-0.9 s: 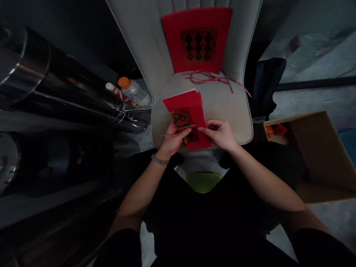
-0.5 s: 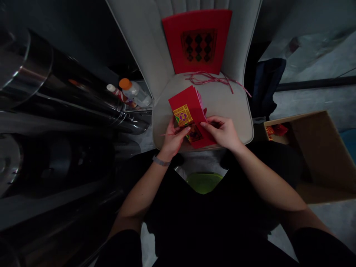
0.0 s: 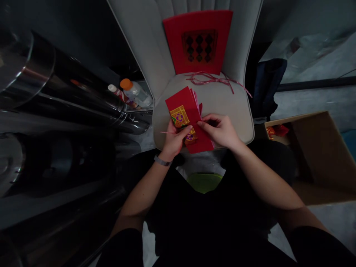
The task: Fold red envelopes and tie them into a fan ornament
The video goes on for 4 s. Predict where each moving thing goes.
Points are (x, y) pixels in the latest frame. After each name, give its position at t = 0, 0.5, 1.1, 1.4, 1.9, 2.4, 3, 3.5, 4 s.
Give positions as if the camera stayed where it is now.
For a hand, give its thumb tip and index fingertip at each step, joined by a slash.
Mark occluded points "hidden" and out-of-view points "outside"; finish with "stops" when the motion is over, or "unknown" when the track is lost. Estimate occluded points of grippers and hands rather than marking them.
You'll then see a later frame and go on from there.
left hand: (193, 127)/(182, 111) (196, 129)/(174, 105) (195, 132)/(175, 107) (194, 130)/(174, 106) (196, 130)/(182, 110) (191, 127)/(174, 111) (183, 123)/(176, 120) (184, 123)/(178, 116) (187, 122)/(186, 122)

